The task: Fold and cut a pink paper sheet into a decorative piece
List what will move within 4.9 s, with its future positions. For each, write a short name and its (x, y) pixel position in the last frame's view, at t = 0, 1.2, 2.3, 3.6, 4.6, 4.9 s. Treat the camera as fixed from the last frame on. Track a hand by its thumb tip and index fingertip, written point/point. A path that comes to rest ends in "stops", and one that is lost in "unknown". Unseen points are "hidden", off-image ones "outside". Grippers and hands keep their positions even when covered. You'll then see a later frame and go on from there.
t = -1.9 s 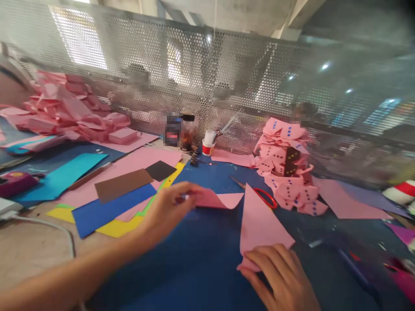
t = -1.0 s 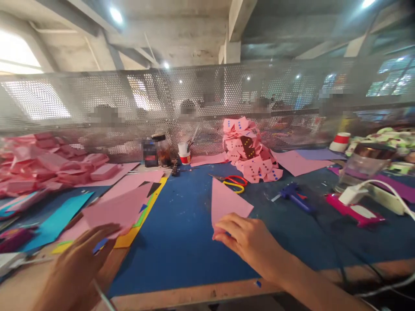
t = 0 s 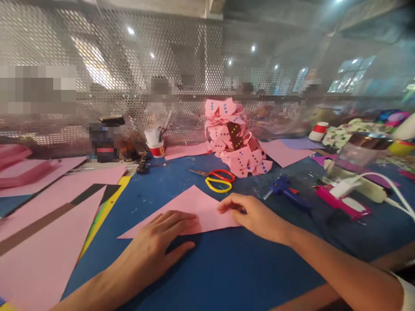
pink paper triangle: (191, 212) (196, 211) (196, 215) (198, 216) stops
left hand: (192, 242)/(200, 226) (187, 236)/(200, 228) (187, 236)/(192, 234) (189, 234)/(187, 240) (191, 239)/(187, 243) (191, 241)/(188, 245)
right hand: (232, 214)/(219, 212) (229, 217)/(225, 216) (221, 230)/(223, 228) (220, 228)/(228, 229) (216, 238)/(222, 235) (217, 237)/(221, 236)

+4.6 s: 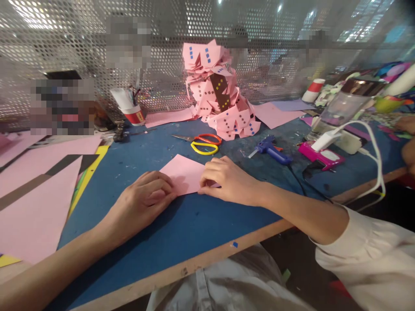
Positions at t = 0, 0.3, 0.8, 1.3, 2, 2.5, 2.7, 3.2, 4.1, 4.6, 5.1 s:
left hand: (175, 193)/(173, 198) (176, 195)/(174, 199) (176, 194)/(175, 198) (175, 195)/(174, 198) (172, 195)/(169, 200) (172, 196)/(167, 200) (170, 196)/(169, 199) (161, 201)/(158, 202) (157, 198)/(152, 204) (156, 198)/(149, 204) (183, 195)/(182, 195)
right hand: (200, 191)/(206, 189) (201, 191)/(205, 190) (202, 187)/(209, 188) (203, 187)/(210, 187) (206, 184)/(214, 184) (207, 184)/(216, 184) (208, 184)/(217, 184) (206, 189)/(214, 186) (205, 184)/(211, 186) stops

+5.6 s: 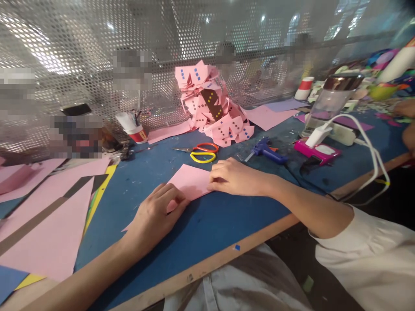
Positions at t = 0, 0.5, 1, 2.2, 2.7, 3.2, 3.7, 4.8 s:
left hand: (186, 200)/(184, 203) (184, 201)/(181, 205) (184, 200)/(181, 205) (186, 198)/(181, 204) (186, 201)/(198, 198) (186, 202)/(203, 198) stops
right hand: (208, 187)/(215, 188) (209, 187)/(216, 189) (211, 191)/(218, 189) (212, 191)/(221, 188) (212, 191)/(220, 187) (215, 175)/(222, 182) (220, 188)/(225, 186) (225, 188)/(229, 187)

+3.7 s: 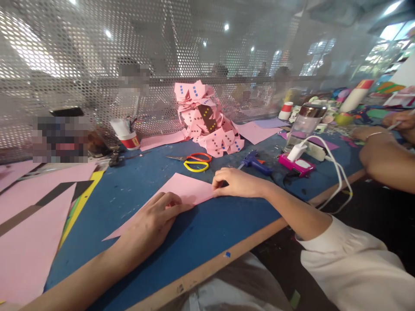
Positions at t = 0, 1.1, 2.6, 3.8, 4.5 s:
right hand: (212, 196)/(217, 195) (216, 197)/(221, 195) (222, 196)/(225, 193) (213, 196)/(219, 195) (198, 203)/(203, 200)

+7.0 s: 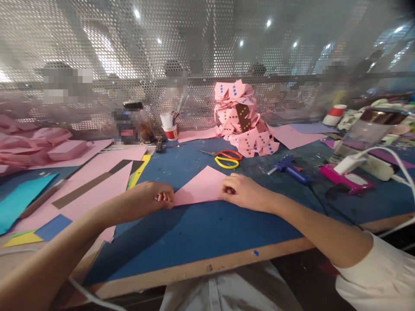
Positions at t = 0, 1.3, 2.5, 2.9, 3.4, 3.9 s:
left hand: (171, 203)/(170, 206) (178, 201)/(176, 198) (191, 199)/(189, 200) (191, 201)/(210, 202) stops
right hand: (220, 197)/(227, 197) (220, 197)/(227, 197) (221, 196)/(227, 197) (220, 196)/(226, 196) (224, 195)/(227, 196) (229, 195)/(231, 197)

